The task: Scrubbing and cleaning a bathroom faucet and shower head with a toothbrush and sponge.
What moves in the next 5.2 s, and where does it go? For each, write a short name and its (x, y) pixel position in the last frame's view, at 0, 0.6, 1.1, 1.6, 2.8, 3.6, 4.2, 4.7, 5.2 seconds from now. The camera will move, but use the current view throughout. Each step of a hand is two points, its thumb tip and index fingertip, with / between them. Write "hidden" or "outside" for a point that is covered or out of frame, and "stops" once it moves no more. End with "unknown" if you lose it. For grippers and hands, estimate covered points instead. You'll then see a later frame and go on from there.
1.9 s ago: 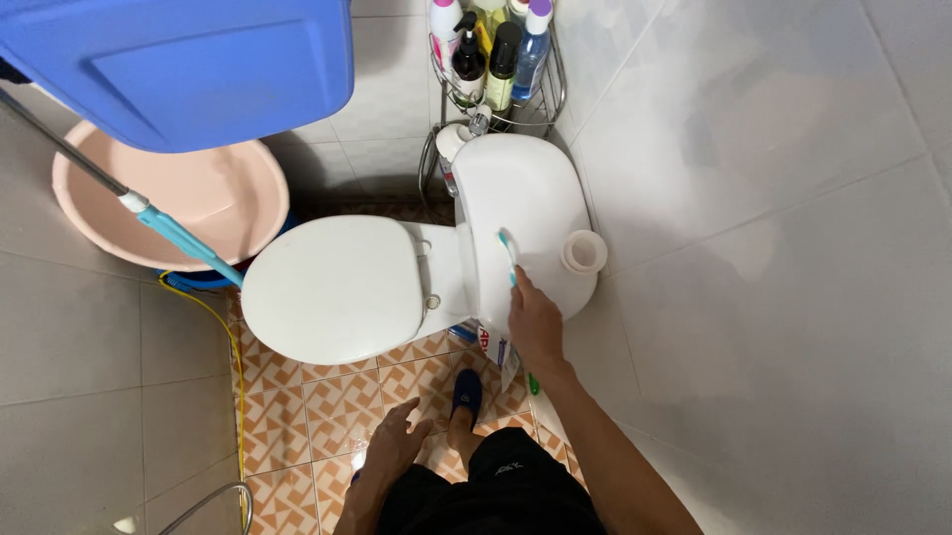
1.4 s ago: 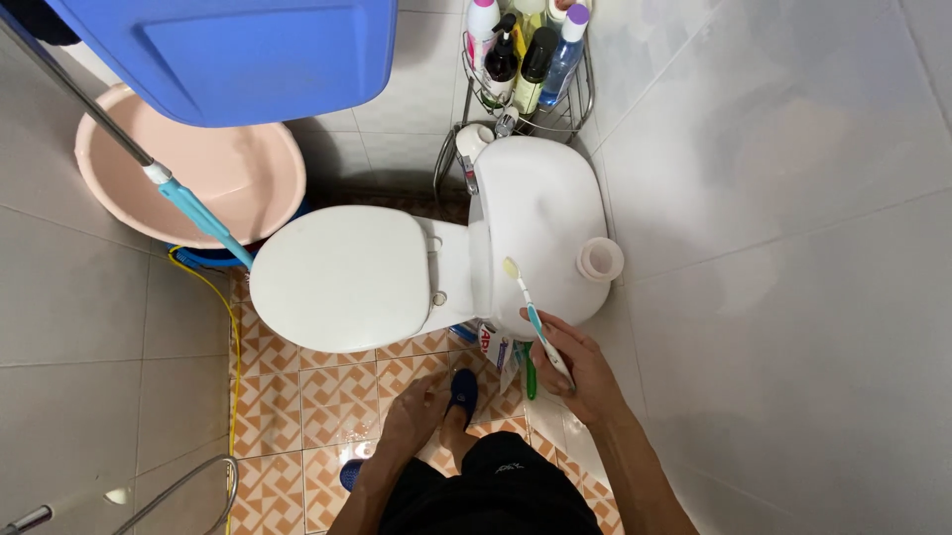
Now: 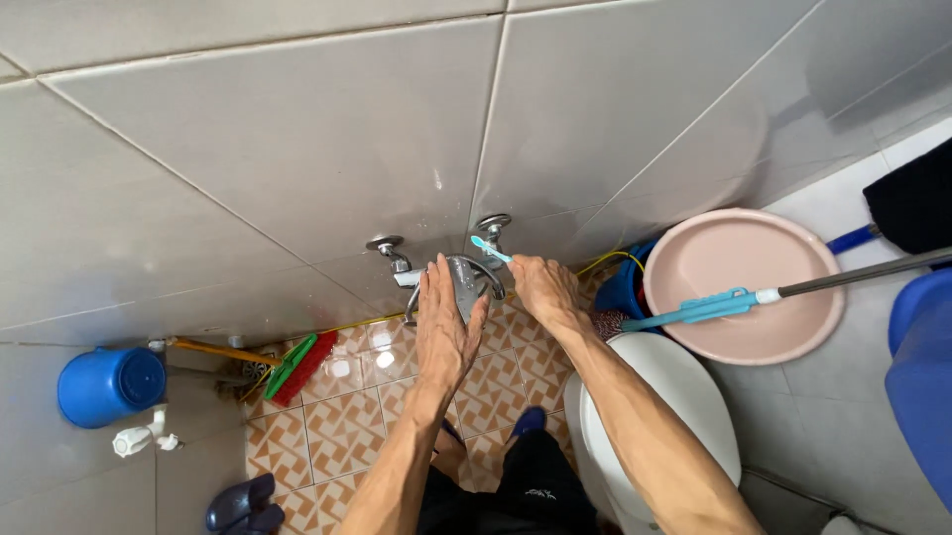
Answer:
turquoise and white toothbrush: (500, 256) (509, 261) (531, 269) (485, 262) (500, 244) (511, 239) (569, 234) (537, 237) (521, 252)
left hand: (483, 303)/(435, 259) (461, 297)/(421, 270) (458, 286)/(420, 268) (461, 290)/(423, 269) (461, 294)/(424, 274) (458, 294)/(420, 273) (491, 240)/(454, 243) (480, 231)/(457, 241) (463, 247)/(459, 239)
right hand: (515, 266)/(520, 272) (522, 260)/(532, 266) (548, 260)/(558, 270) (507, 264)/(518, 269) (520, 243)/(520, 234) (530, 242)/(532, 241) (571, 249)/(581, 259) (539, 250)/(556, 260) (529, 247)/(527, 266)

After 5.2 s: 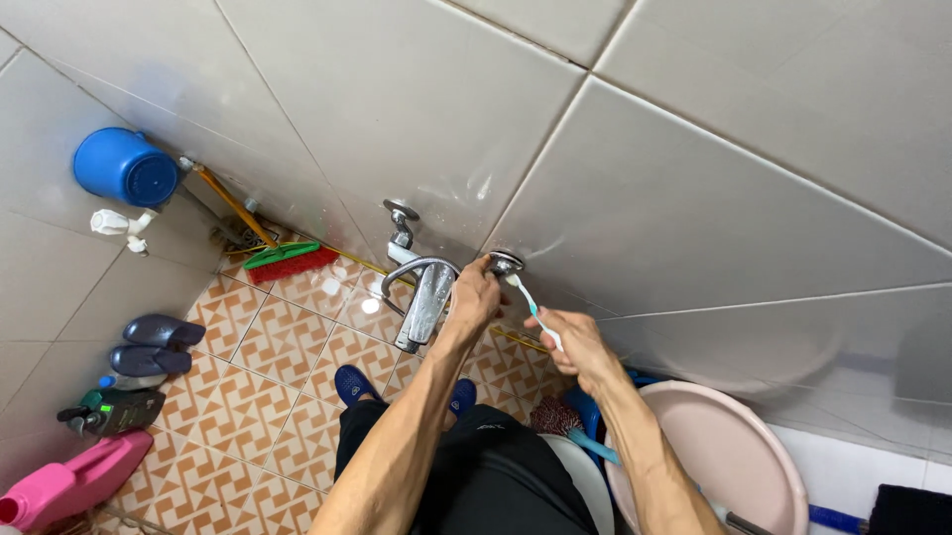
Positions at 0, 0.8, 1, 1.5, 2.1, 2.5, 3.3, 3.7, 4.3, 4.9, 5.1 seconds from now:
turquoise and white toothbrush: (534, 309) (528, 301) (550, 316) (533, 308) (518, 296) (519, 308) (521, 296) (532, 291) (549, 304) (545, 304) (530, 295)
left hand: (489, 267)/(492, 257) (502, 295)/(488, 267) (495, 304)/(493, 273) (495, 300)/(493, 261) (430, 277)/(420, 245) (489, 302)/(479, 260) (492, 302)/(485, 265) (492, 299)/(488, 264) (492, 291)/(481, 266) (486, 282)/(478, 262) (489, 282)/(480, 265)
right hand: (544, 311)/(530, 325) (534, 303)/(525, 320) (554, 316)/(545, 333) (546, 312)/(533, 329) (528, 325)/(533, 318) (525, 334)/(529, 334) (535, 319)/(537, 323) (549, 322)/(552, 310) (557, 318)/(551, 323) (549, 316)/(543, 324) (533, 308)/(529, 328)

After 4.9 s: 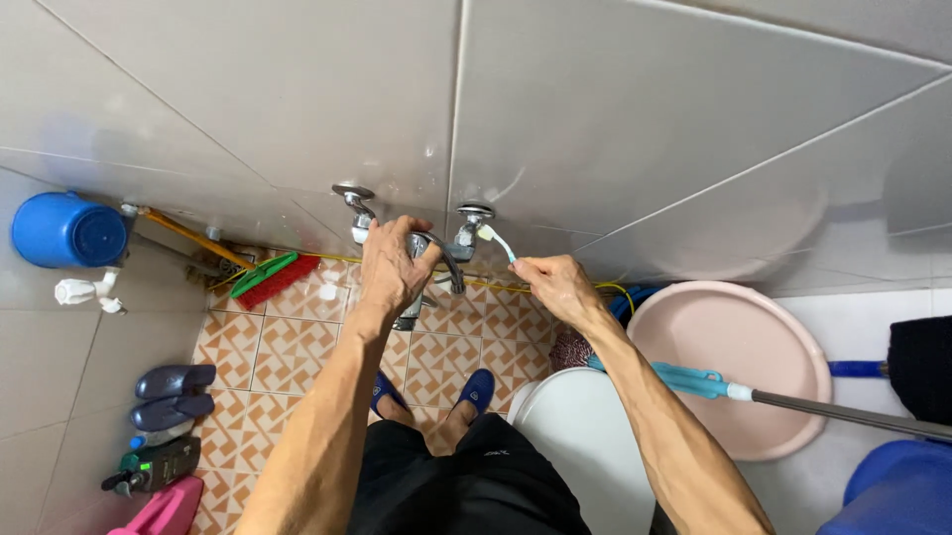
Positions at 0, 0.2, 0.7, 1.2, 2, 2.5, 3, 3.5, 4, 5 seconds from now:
turquoise and white toothbrush: (507, 251) (492, 246) (467, 306) (477, 284) (457, 279) (476, 286) (455, 275) (485, 303) (463, 370) (301, 280)
metal shower hose with shower head: (434, 241) (434, 241) (434, 241) (434, 241) (434, 241) (434, 241) (442, 253) (440, 333) (412, 376) (391, 328)
left hand: (439, 245)/(427, 227) (441, 244)/(430, 229) (444, 243)/(432, 228) (447, 245)/(437, 228) (447, 247)/(438, 232) (447, 246)/(437, 231) (438, 257)/(444, 241) (419, 345)/(434, 326) (400, 406)/(402, 410) (322, 351)/(353, 349)
right hand: (513, 262)/(511, 272) (497, 259)/(499, 279) (465, 323)/(461, 317) (471, 298)/(466, 293) (460, 303)/(457, 297) (477, 313)/(477, 306) (467, 302)/(460, 300) (472, 313)/(450, 325) (446, 370)/(430, 368) (297, 307)/(299, 315)

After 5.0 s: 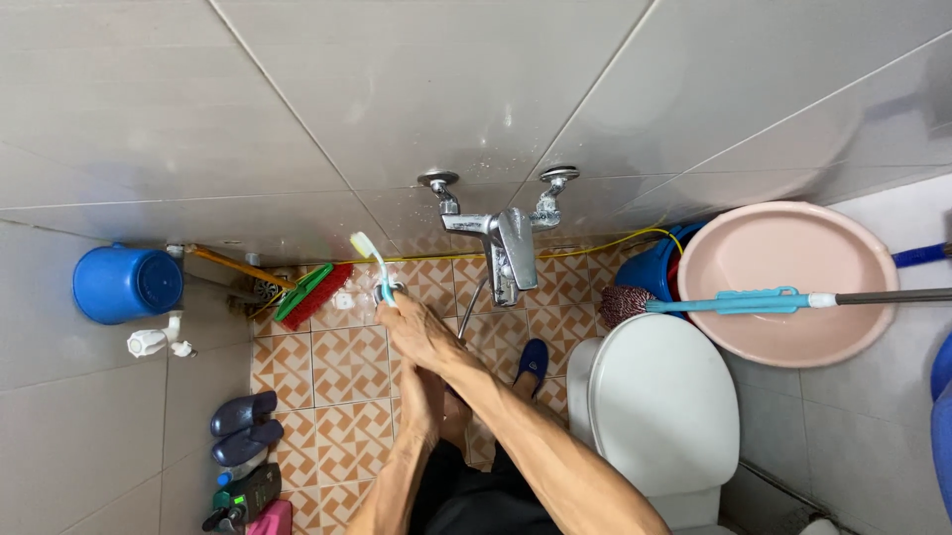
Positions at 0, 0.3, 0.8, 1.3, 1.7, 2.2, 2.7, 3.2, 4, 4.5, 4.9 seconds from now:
turquoise and white toothbrush: (384, 282) (451, 302) (433, 254) (447, 270) (467, 296) (459, 277) (566, 316) (552, 238) (539, 214) (520, 254) (523, 286)
metal shower hose with shower head: (469, 312) (425, 322) (439, 329) (421, 322) (430, 288) (451, 324) (606, 278) stops
left hand: (407, 348)/(435, 340) (380, 295)/(405, 286) (396, 291)/(430, 292) (390, 292)/(413, 280) (412, 283)/(436, 281) (415, 306)/(447, 316) (362, 233)/(376, 231) (512, 233)/(474, 205) (514, 240)/(469, 198) (498, 230)/(477, 202) (489, 228)/(484, 212)
right hand: (389, 308)/(388, 317) (447, 316)/(446, 326) (425, 266)/(407, 278) (439, 285)/(426, 290) (454, 314)/(448, 305) (453, 302)/(448, 285) (537, 339)/(527, 319) (552, 265)/(542, 268) (568, 211)/(572, 229) (540, 273)/(533, 283) (526, 306)/(513, 321)

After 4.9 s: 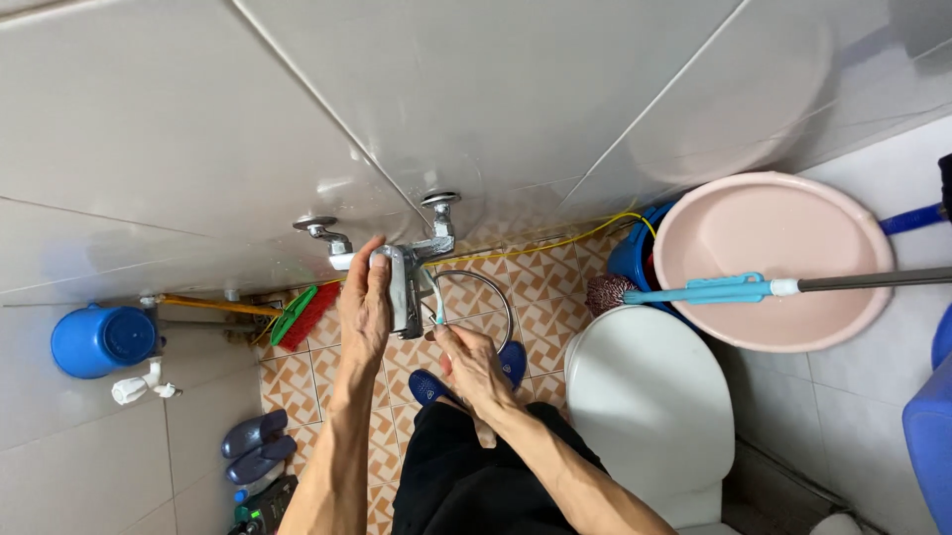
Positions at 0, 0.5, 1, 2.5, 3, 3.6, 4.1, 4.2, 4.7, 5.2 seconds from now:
turquoise and white toothbrush: (439, 309) (428, 319) (417, 306) (467, 274) (463, 252) (465, 249) (471, 277) (461, 289) (427, 274) (443, 357)
left hand: (380, 261)/(381, 241) (386, 252)/(393, 245) (393, 232)/(405, 242) (394, 228)/(410, 239) (395, 226)/(408, 237) (394, 226)/(410, 238) (397, 230)/(412, 239) (396, 228)/(411, 236) (348, 272)/(352, 254) (391, 326)/(403, 312)
right hand: (442, 331)/(434, 347) (435, 342)/(431, 355) (429, 321)/(416, 334) (462, 286)/(460, 282) (464, 267)/(453, 268) (467, 266)/(459, 272) (475, 304)/(470, 296) (471, 305)/(472, 298) (440, 293)/(448, 307) (449, 373)/(451, 352)

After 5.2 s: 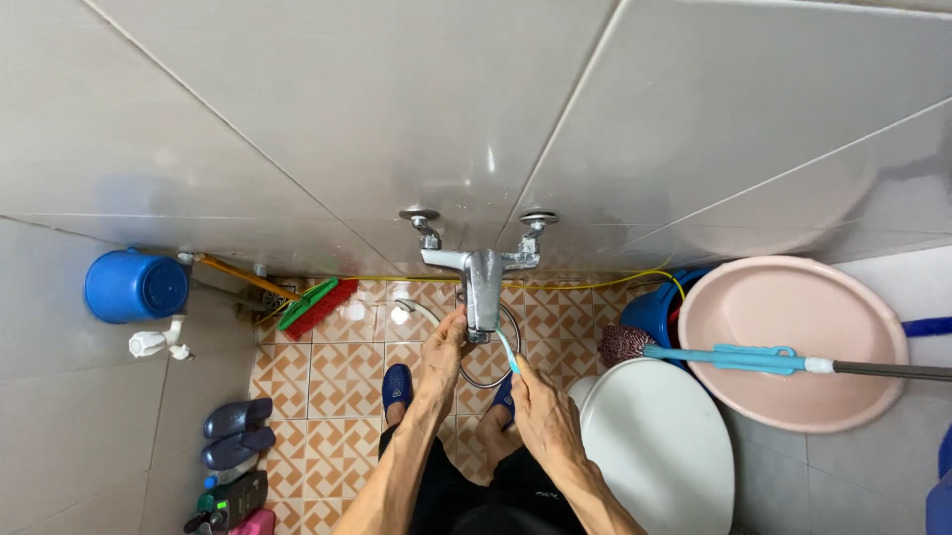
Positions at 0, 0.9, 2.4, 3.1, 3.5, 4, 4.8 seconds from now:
turquoise and white toothbrush: (510, 355) (522, 358) (523, 310) (518, 328) (512, 359) (510, 370) (499, 325)
left hand: (460, 317)/(468, 307) (491, 346)/(505, 314) (486, 338)/(461, 306) (473, 331)/(472, 317) (483, 349)/(470, 316) (478, 354)/(473, 321) (489, 312)/(500, 308)
right hand: (516, 372)/(517, 353) (508, 377)/(506, 374) (528, 314)/(543, 325) (526, 334)/(534, 349) (524, 370)/(522, 386) (519, 382)/(531, 392) (502, 342)/(493, 356)

